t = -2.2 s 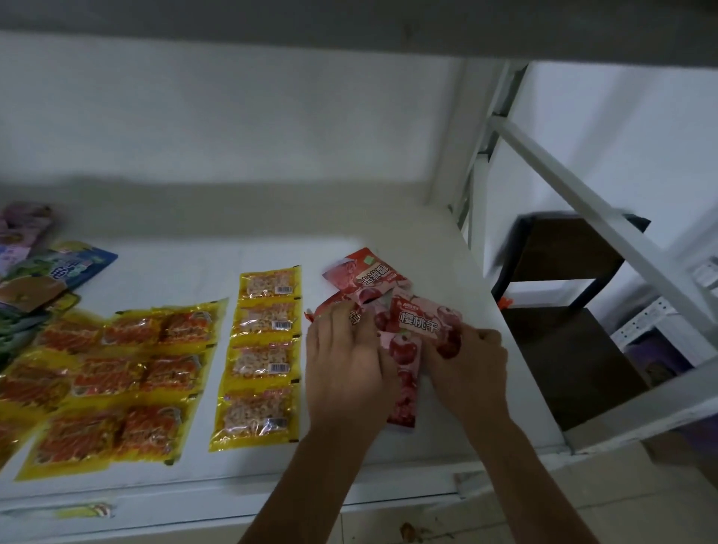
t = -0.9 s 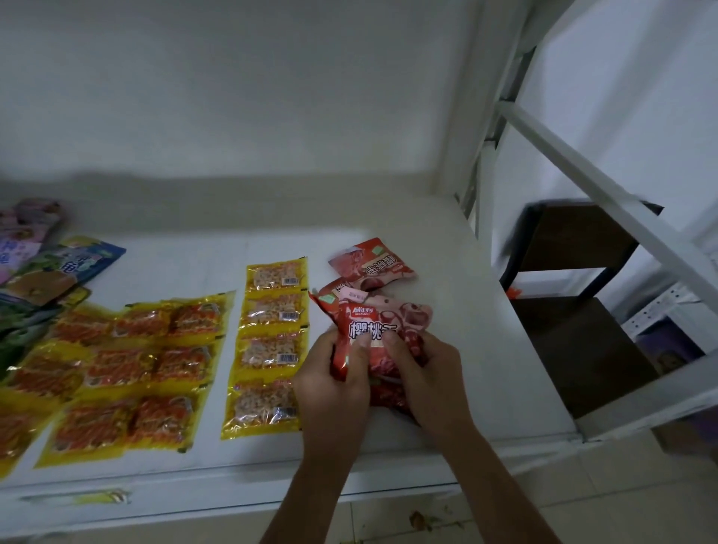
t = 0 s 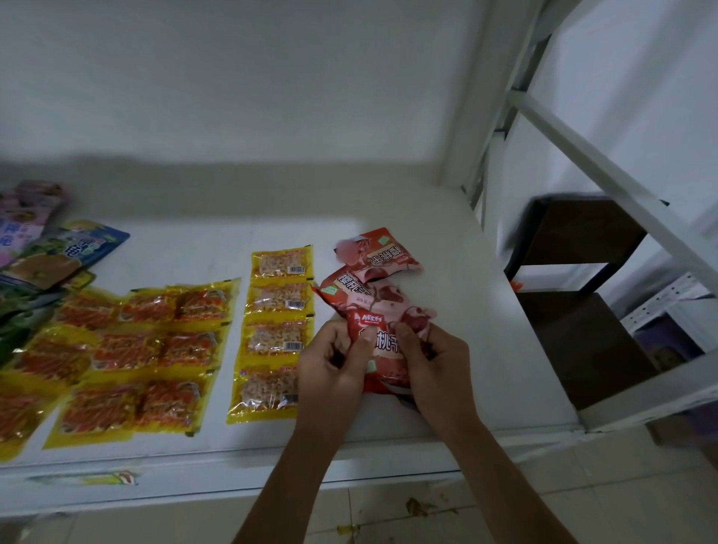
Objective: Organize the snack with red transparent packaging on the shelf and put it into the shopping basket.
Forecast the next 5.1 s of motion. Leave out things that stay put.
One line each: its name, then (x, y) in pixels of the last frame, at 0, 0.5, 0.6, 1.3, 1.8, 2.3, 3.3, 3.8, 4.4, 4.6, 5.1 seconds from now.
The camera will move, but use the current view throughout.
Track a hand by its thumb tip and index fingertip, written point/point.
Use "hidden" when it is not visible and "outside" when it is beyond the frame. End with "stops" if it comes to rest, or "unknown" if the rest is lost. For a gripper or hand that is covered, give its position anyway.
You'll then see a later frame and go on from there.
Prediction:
red dried cherry snack packet: (387, 342) (370, 328) (379, 326) (378, 316) (376, 322) (381, 332) (442, 327) (462, 321) stops
red dried cherry snack packet: (351, 292) (351, 292) (351, 292) (351, 292) (351, 292) (351, 292) (351, 292) (378, 286) (389, 290) (379, 306) (376, 328)
left hand: (370, 327)/(359, 350) (357, 322)/(359, 324) (375, 327)/(367, 318) (367, 329)/(368, 324) (363, 331)/(365, 321) (347, 328)/(364, 329) (342, 308)/(345, 322) (341, 305)/(353, 323) (349, 309)/(353, 319) (350, 326)/(349, 333) (350, 331)/(358, 323)
right hand: (402, 326)/(391, 331) (392, 327)/(391, 343) (397, 320)/(394, 335) (385, 339)/(390, 321) (390, 330)/(386, 332) (397, 324)/(387, 332) (461, 301)/(482, 294) (413, 320)/(405, 324) (396, 311)/(393, 320) (378, 328)/(379, 312) (376, 335)/(370, 325)

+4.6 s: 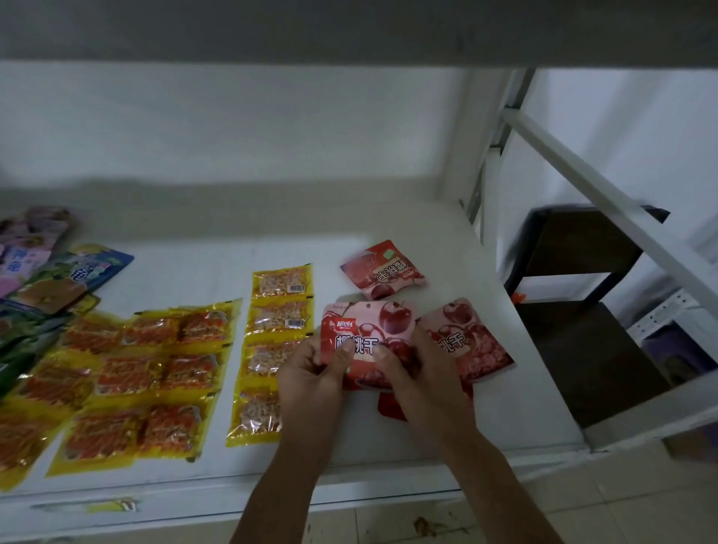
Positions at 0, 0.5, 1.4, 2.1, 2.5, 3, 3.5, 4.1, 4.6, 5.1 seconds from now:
red dried cherry snack packet: (368, 342) (367, 360) (354, 337) (350, 339) (353, 344) (355, 349) (361, 346) (360, 355) (362, 357) (357, 348)
left hand: (350, 346)/(349, 354) (350, 352)/(358, 343) (368, 357)/(360, 336) (350, 350)/(359, 343) (356, 354)/(361, 346) (336, 344)/(354, 347) (378, 373)/(366, 347) (374, 375)/(365, 351) (343, 348)/(359, 355) (338, 342)/(343, 341)
right hand: (377, 348)/(379, 332) (376, 355)/(369, 345) (383, 343)/(381, 346) (379, 345)/(385, 366) (381, 343)/(395, 377) (378, 346)/(374, 361) (386, 339)/(385, 367) (383, 342)/(393, 369) (379, 348)/(374, 352) (375, 349)/(378, 357)

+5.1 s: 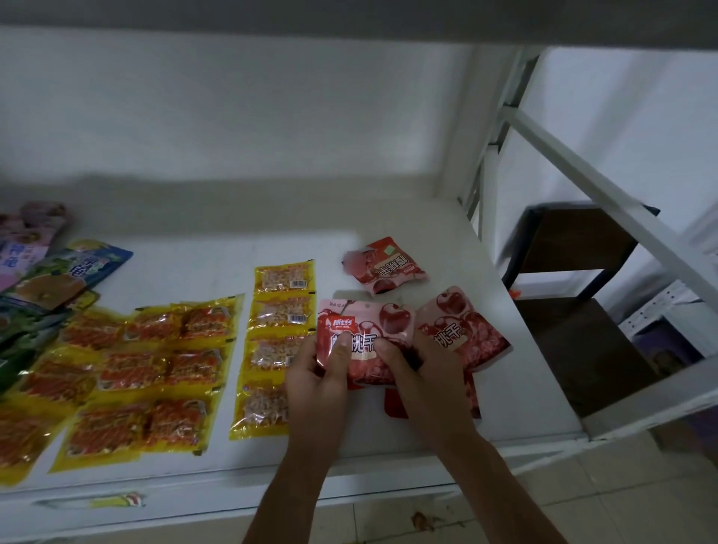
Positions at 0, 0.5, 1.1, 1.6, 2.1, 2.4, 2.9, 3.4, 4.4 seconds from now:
red dried cherry snack packet: (365, 340) (390, 345) (377, 363) (377, 363) (377, 363) (377, 363) (377, 363) (377, 363) hidden
red dried cherry snack packet: (385, 266) (385, 266) (385, 267) (376, 292) (363, 259) (362, 268) (320, 285) outside hidden
left hand: (343, 335)/(348, 334) (367, 321)/(347, 342) (364, 302)/(365, 292) (354, 283)/(339, 270) (357, 280)/(355, 269) (349, 256)/(359, 267) (312, 278)/(319, 284) outside unknown
right hand: (380, 341)/(383, 350) (458, 302)/(454, 291) (392, 277)/(419, 277) (387, 292)/(387, 260) (376, 261)/(380, 265) (378, 257)/(385, 278) (350, 250)/(352, 281) outside unknown

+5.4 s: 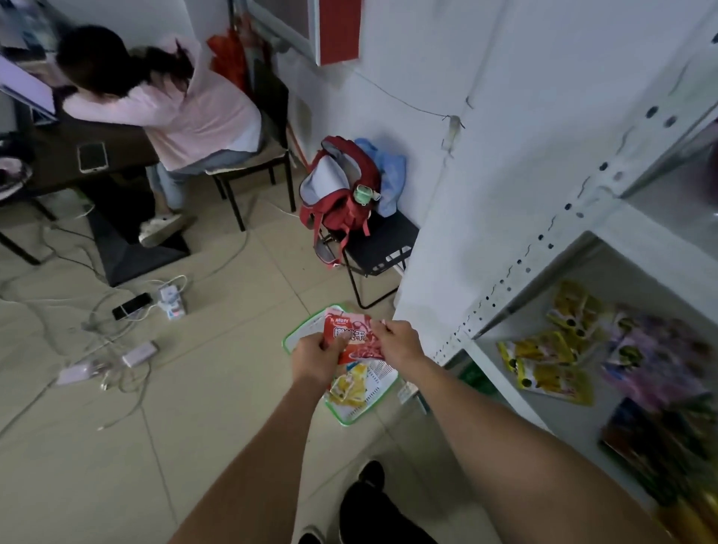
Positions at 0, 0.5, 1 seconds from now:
red dried cherry snack packet: (353, 337) (337, 312) (332, 341)
left hand: (346, 332)/(336, 357) (326, 310)/(328, 314) (324, 343)/(321, 344)
right hand: (372, 319)/(372, 339) (357, 304)/(359, 325) (343, 346)/(344, 348)

